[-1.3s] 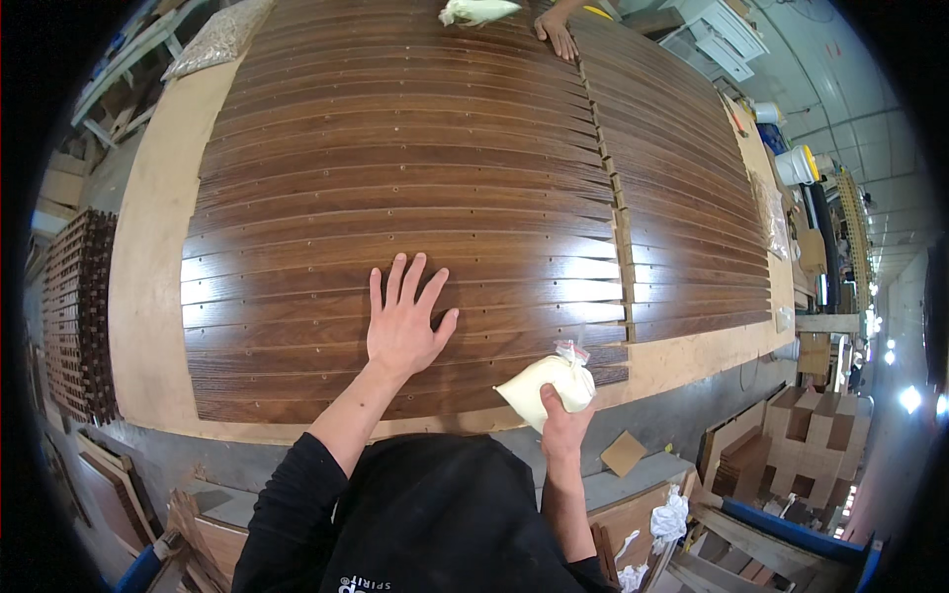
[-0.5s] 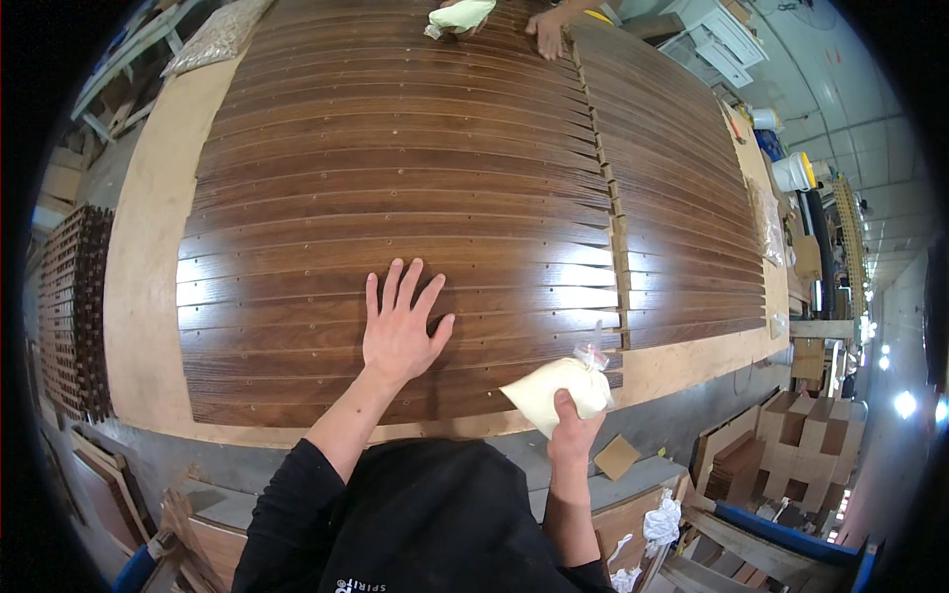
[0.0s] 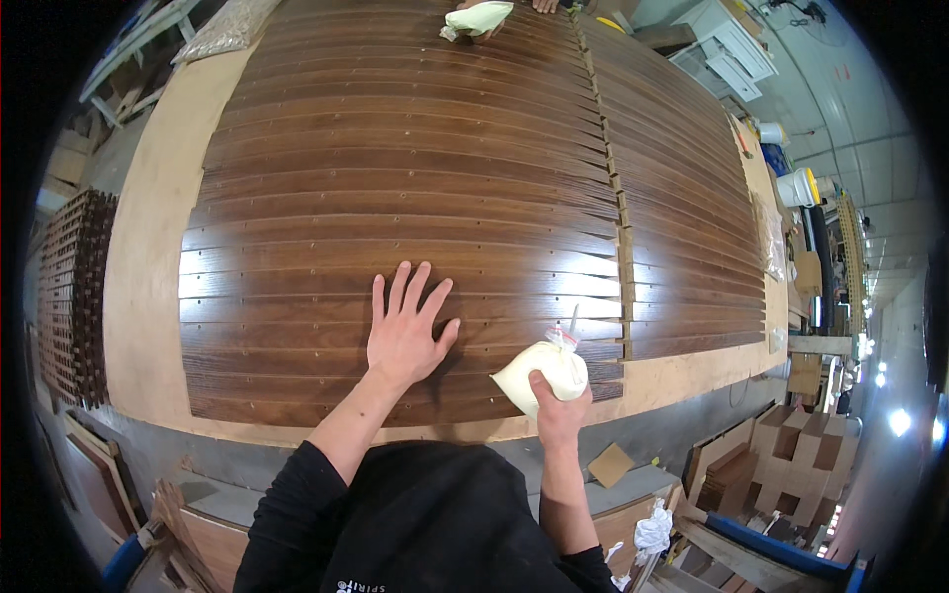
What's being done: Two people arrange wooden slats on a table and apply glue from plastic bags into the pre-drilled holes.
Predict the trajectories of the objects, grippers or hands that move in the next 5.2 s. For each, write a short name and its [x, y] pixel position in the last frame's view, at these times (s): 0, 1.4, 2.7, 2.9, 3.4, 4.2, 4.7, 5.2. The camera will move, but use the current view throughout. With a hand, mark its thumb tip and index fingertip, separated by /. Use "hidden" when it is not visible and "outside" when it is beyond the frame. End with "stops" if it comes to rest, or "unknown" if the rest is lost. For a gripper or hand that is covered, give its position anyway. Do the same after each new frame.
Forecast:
plastic bag of pale glue: [540, 374] [539, 345] [538, 318] [544, 317] [541, 292] [541, 270] [536, 265] [543, 247]
right hand: [530, 373]/[550, 355] [527, 341]/[548, 325] [525, 312]/[546, 295] [531, 311]/[549, 295] [531, 285]/[550, 270] [533, 258]/[553, 243] [525, 255]/[546, 240] [541, 235]/[558, 222]

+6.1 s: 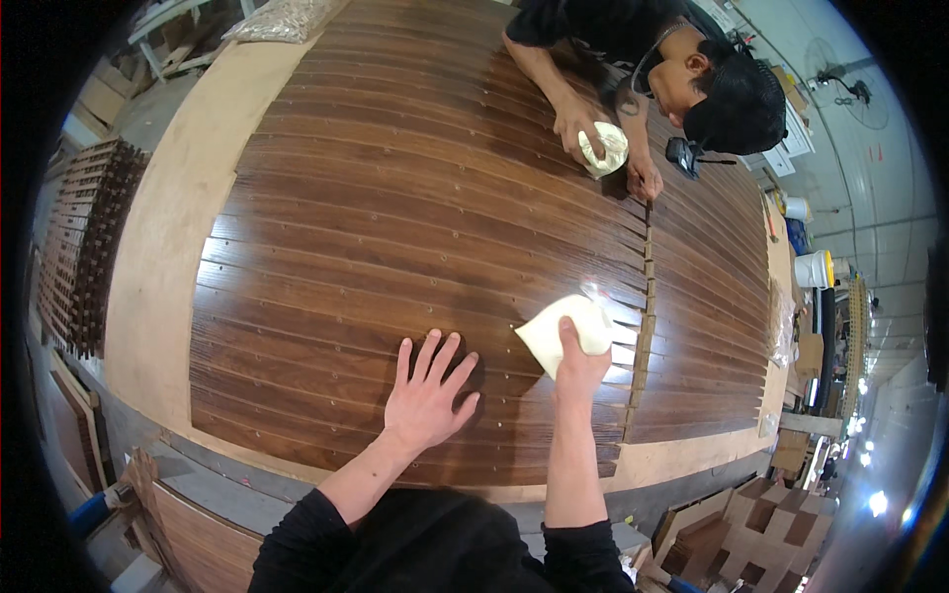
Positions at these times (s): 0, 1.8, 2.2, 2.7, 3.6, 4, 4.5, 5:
plastic bag of pale glue: [565, 331] [567, 306] [583, 291] [578, 282] [583, 265] [580, 266] [588, 248] [584, 243]
left hand: [473, 398]/[471, 354] [483, 264]/[483, 221] [482, 264]/[483, 221] unknown
right hand: [561, 319]/[583, 308] [563, 302]/[583, 285] [585, 281]/[598, 267] [575, 274]/[592, 261] [583, 251]/[599, 243] [578, 253]/[596, 247] [590, 235]/[600, 228] [586, 230]/[597, 223]

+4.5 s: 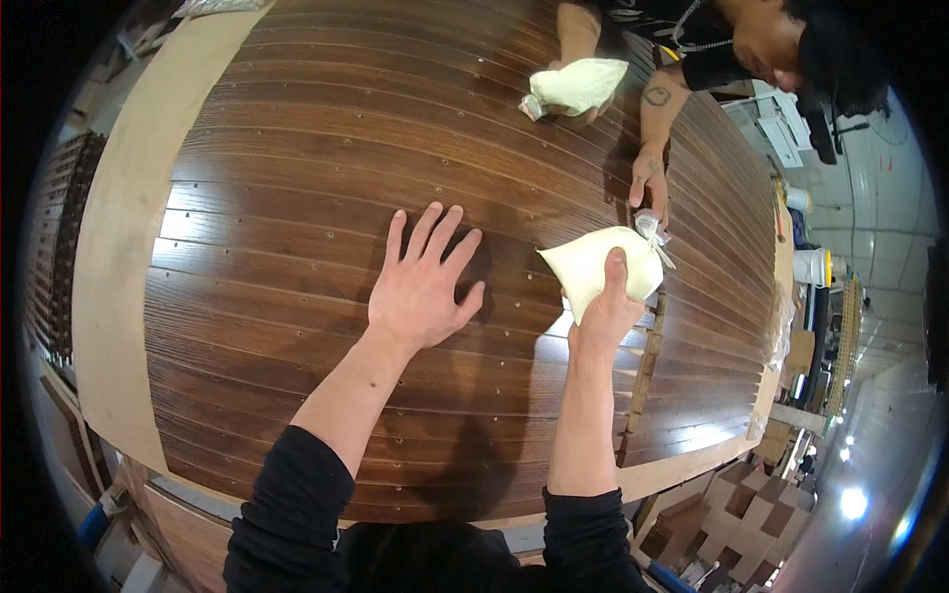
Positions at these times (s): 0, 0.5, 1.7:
plastic bag of pale glue: [601, 267] [597, 259] [651, 485]
right hand: [606, 254]/[617, 242] [600, 245]/[613, 235] [675, 489]/[670, 451]

